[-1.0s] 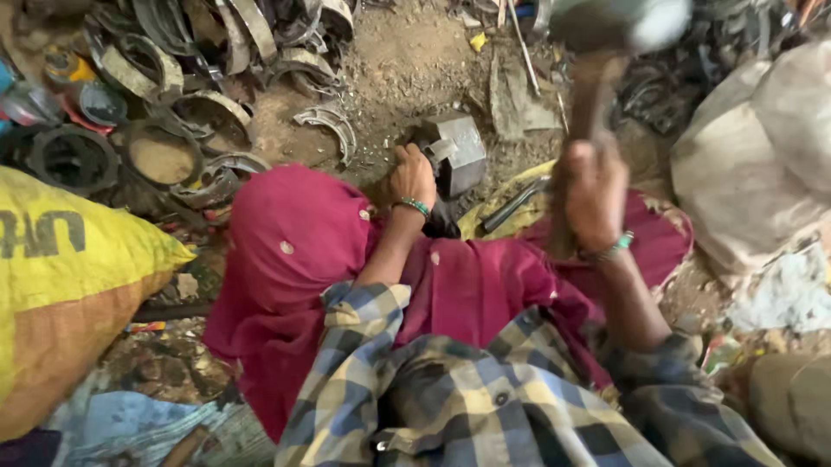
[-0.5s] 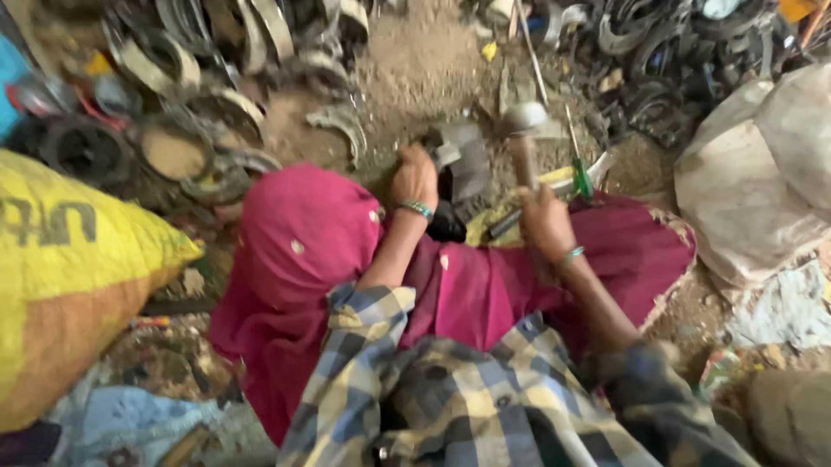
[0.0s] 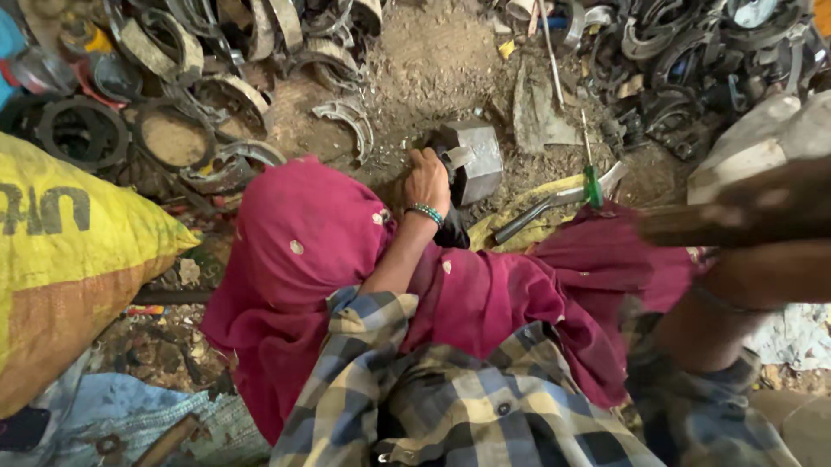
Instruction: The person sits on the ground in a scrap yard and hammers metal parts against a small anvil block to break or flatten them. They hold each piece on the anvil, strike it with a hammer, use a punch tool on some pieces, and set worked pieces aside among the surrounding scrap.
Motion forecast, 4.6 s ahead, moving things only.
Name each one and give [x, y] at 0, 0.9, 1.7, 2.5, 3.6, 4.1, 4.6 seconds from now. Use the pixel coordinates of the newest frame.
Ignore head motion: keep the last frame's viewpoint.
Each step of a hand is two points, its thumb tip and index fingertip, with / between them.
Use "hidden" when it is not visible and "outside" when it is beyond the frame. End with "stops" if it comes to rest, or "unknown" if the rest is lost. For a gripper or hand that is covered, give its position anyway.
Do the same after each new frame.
steel hammer with wooden handle: [773, 214] [615, 179] [771, 211] [564, 132] [751, 222] [629, 168] [504, 178]
left hand: [434, 163]/[431, 157] [428, 169]/[423, 155] [427, 173]/[424, 165] [427, 179]/[423, 169] [432, 167]/[429, 161] [432, 158]/[429, 154] [428, 159]/[425, 156]
right hand: [772, 198]/[723, 193] [587, 213]/[584, 203] [682, 197]/[696, 157] [511, 132]/[523, 136] [778, 216]/[756, 189] [613, 200]/[605, 191] [500, 191]/[514, 178]

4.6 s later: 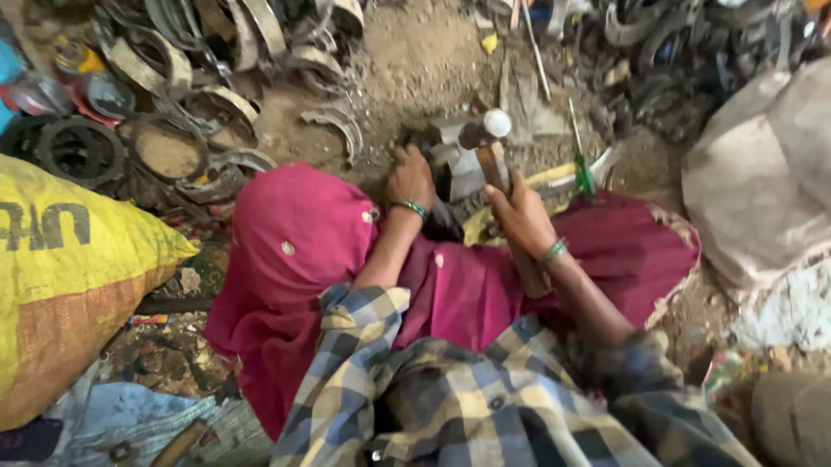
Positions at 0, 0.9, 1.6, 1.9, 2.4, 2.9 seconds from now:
steel hammer with wooden handle: [495, 171] [687, 108] [644, 119] [749, 178] [772, 153] [595, 126]
right hand: [491, 184]/[505, 171] [644, 167]/[643, 164] [626, 160]/[615, 173] [679, 165]/[680, 158] [736, 165]/[723, 156] [579, 164]/[577, 160]

